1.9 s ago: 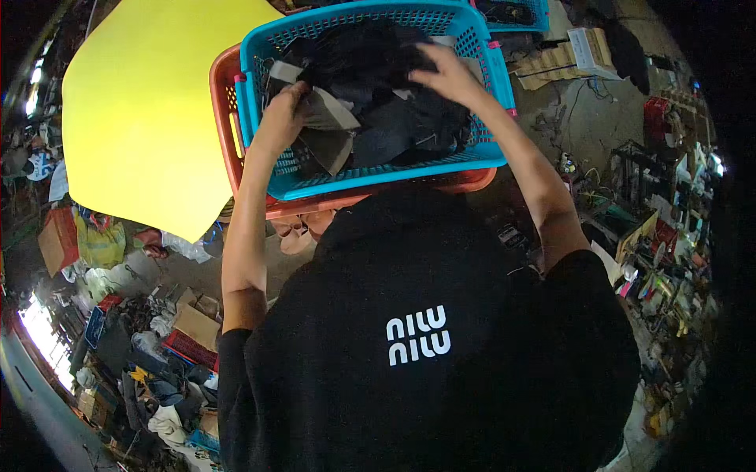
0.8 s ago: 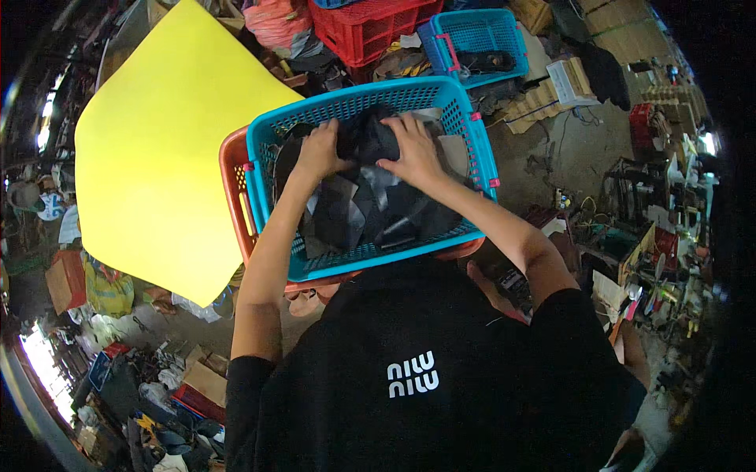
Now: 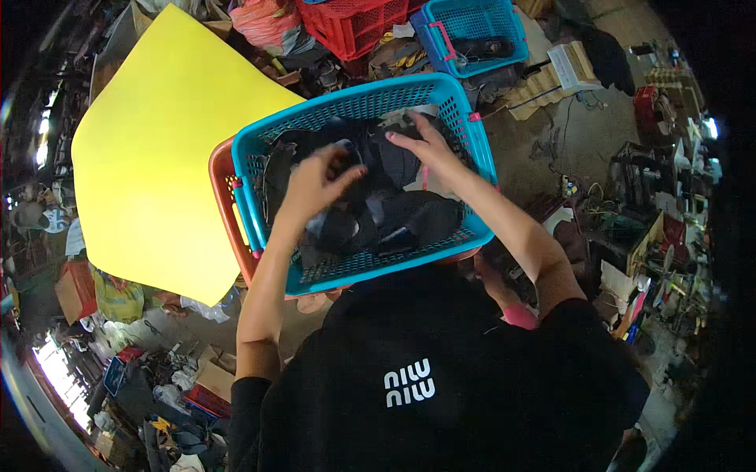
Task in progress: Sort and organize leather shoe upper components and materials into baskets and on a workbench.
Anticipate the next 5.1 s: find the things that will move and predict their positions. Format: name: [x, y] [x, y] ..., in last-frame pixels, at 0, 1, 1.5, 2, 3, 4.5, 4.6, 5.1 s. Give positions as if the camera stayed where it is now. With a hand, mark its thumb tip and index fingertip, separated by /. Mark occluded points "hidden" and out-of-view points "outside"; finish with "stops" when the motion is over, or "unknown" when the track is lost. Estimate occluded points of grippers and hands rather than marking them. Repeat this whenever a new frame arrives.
grey leather bundle tied with pink string: [432, 179] [449, 188] [449, 183] [445, 186] [420, 172] [420, 172] [420, 172] hidden
bunch of grey-backed strappy shoe uppers: [287, 165] [287, 165] [287, 165] [287, 165] [298, 172] [328, 155] [315, 168] [320, 157]
stack of black leather uppers: [384, 156] [379, 201] [376, 196] [375, 203] [368, 229] [394, 229] [394, 230] [404, 230]
left hand: [359, 175]/[344, 160] [363, 163]/[340, 126] [340, 157]/[339, 131] [335, 219]/[339, 173] [369, 249]/[351, 210] [395, 242]/[352, 187] [395, 241]/[353, 188] [398, 240]/[368, 202]
right hand: [389, 137]/[411, 112] [401, 233]/[388, 205] [395, 237]/[392, 205] [408, 237]/[392, 186] [295, 218]/[280, 163] [332, 148]/[338, 112] [316, 145]/[322, 102] [323, 230]/[314, 230]

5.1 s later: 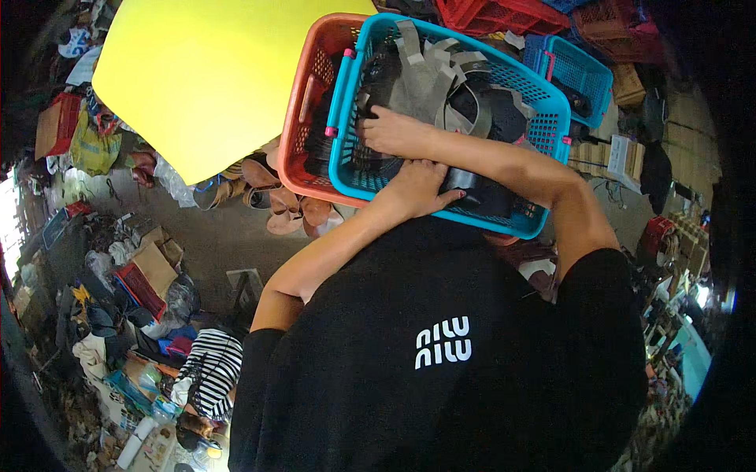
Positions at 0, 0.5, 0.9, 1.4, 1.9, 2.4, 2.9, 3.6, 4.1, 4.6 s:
bunch of grey-backed strappy shoe uppers: [433, 83] [449, 82] [448, 80] [467, 90] [460, 86] [458, 94] [460, 92] [471, 95] [464, 91] [462, 93]
left hand: [460, 194]/[451, 146] [461, 201]/[462, 146] [458, 206]/[458, 148] [458, 196]/[470, 140] [457, 195]/[462, 136] [456, 199]/[462, 134] [454, 197]/[460, 136] [454, 198]/[465, 146] [458, 200]/[457, 149] [460, 205]/[455, 160]
right hand: [382, 149]/[373, 144] [397, 128]/[389, 123] [382, 126]/[378, 122] [427, 106]/[418, 99] [416, 107]/[403, 93] [393, 108]/[379, 88] [400, 107]/[384, 92] [439, 110]/[423, 94] [393, 117]/[374, 107] [404, 165]/[373, 148]

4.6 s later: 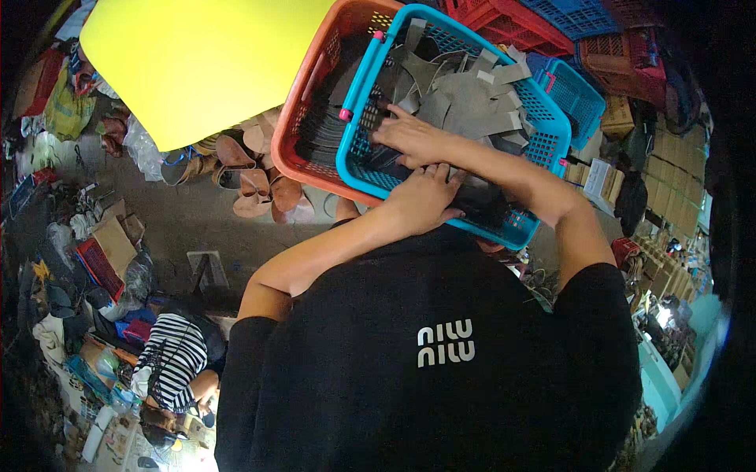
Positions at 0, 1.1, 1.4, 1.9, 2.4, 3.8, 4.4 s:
grey leather bundle tied with pink string: hidden [523, 173] [523, 173] [523, 173] [523, 173] [529, 173] [550, 184]
bunch of grey-backed strappy shoe uppers: [472, 100] [448, 105] [466, 99] stops
stack of black leather uppers: [477, 198] [473, 179] stops
left hand: [459, 210]/[461, 165] [443, 226]/[447, 200] [443, 215]/[448, 195] [475, 224]/[500, 217] [481, 193]/[496, 195] [451, 178]/[476, 185] [461, 155]/[481, 168]
right hand: [402, 161]/[373, 140] [451, 158]/[436, 125] [511, 192]/[513, 171] [483, 240]/[489, 232] [478, 246]/[491, 231] [475, 251]/[490, 237] [472, 219]/[475, 204]

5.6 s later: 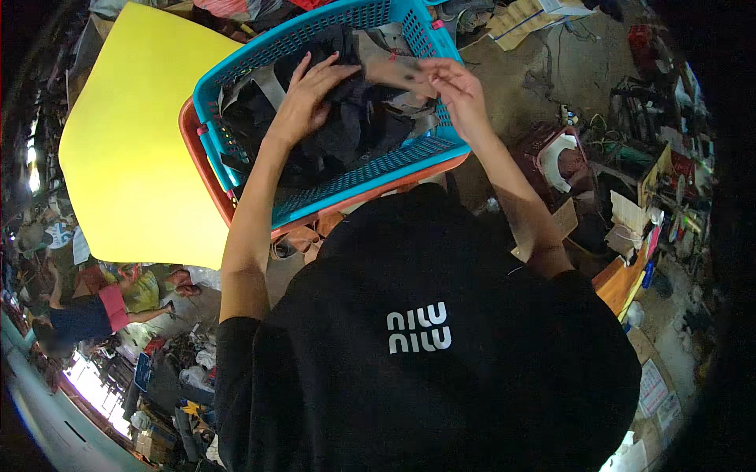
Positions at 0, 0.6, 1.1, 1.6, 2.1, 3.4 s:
brown slotted leather strip: [399, 74] [432, 110] [412, 123] [414, 104] [490, 65] [441, 175]
grey leather bundle tied with pink string: [383, 52] [383, 52] [385, 64] [376, 63] [406, 43] [384, 67]
left hand: [321, 98]/[356, 70] [335, 138]/[322, 123] [342, 143]/[359, 107] [341, 140]/[354, 127] [343, 139]/[355, 127] [344, 155]/[370, 121]
right hand: [428, 83]/[417, 71] [422, 80]/[407, 71] [403, 100]/[397, 53] [399, 88]/[395, 43] [457, 39]/[442, 17] [423, 134]/[430, 116]

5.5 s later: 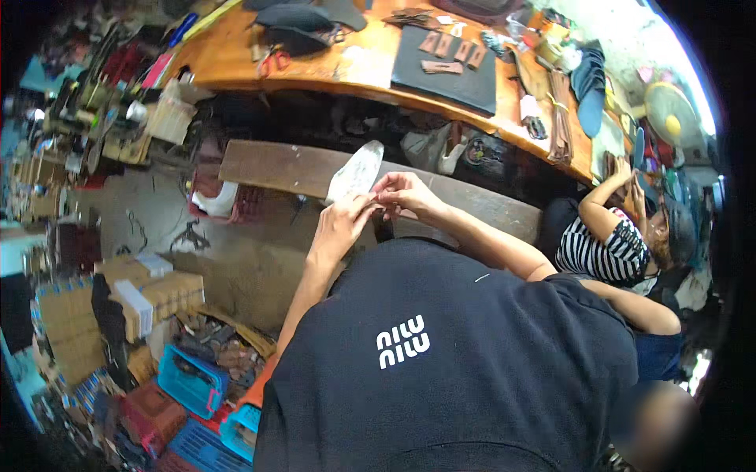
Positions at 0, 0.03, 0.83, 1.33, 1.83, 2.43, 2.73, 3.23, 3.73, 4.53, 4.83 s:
brown slotted leather strip: [385, 208] [390, 203] [435, 98] [450, 99] [472, 97] [476, 88] [476, 87] [475, 88] [475, 89] [478, 89] [482, 82]
brown slotted leather strip: [463, 51] [463, 51] [463, 51] [463, 51] [463, 51] [470, 52] [469, 52] [470, 51] [466, 49] [446, 40] [443, 51]
left hand: [373, 217]/[372, 194] [379, 205]/[379, 183] [424, 79]/[429, 89] [436, 81]/[443, 92] [440, 59]/[440, 59] [471, 64]/[463, 51] [469, 61]/[462, 50] [470, 61]/[463, 53] [467, 54]/[459, 50] [444, 47]/[436, 42] [441, 60]/[435, 56]
right hand: [380, 200]/[375, 195] [386, 188]/[382, 183] [448, 113]/[450, 105] [469, 108]/[468, 104] [484, 99]/[483, 90] [487, 88]/[493, 79] [489, 88]/[493, 79] [489, 88]/[492, 79] [488, 89]/[492, 80] [491, 88]/[496, 81] [497, 78]/[499, 73]

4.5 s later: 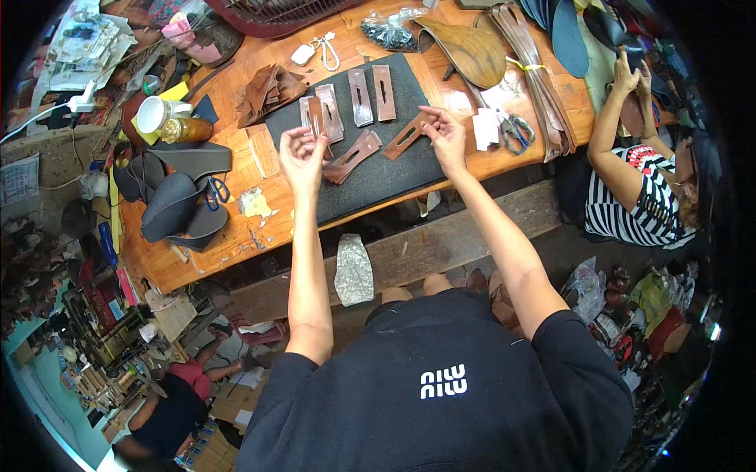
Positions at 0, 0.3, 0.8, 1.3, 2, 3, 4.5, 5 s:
brown slotted leather strip: [406, 137] [406, 129] [383, 105] [380, 109] [407, 134] [408, 141] [383, 160] [359, 152]
brown slotted leather strip: [317, 120] [327, 139] [342, 130] [334, 136] [324, 128] [358, 90] [362, 97] [362, 97]
left hand: [323, 135]/[309, 131] [336, 155]/[324, 151] [351, 148]/[342, 144] [342, 154]/[334, 150] [335, 143]/[328, 142] [369, 98]/[356, 96] [367, 179]/[358, 162] [343, 162]/[333, 148]
right hand: [421, 124]/[422, 107] [422, 108]/[419, 95] [362, 77]/[365, 60] [367, 79]/[370, 71] [400, 87]/[402, 77] [368, 68]/[365, 60] [405, 142]/[400, 126] [391, 143]/[391, 133]

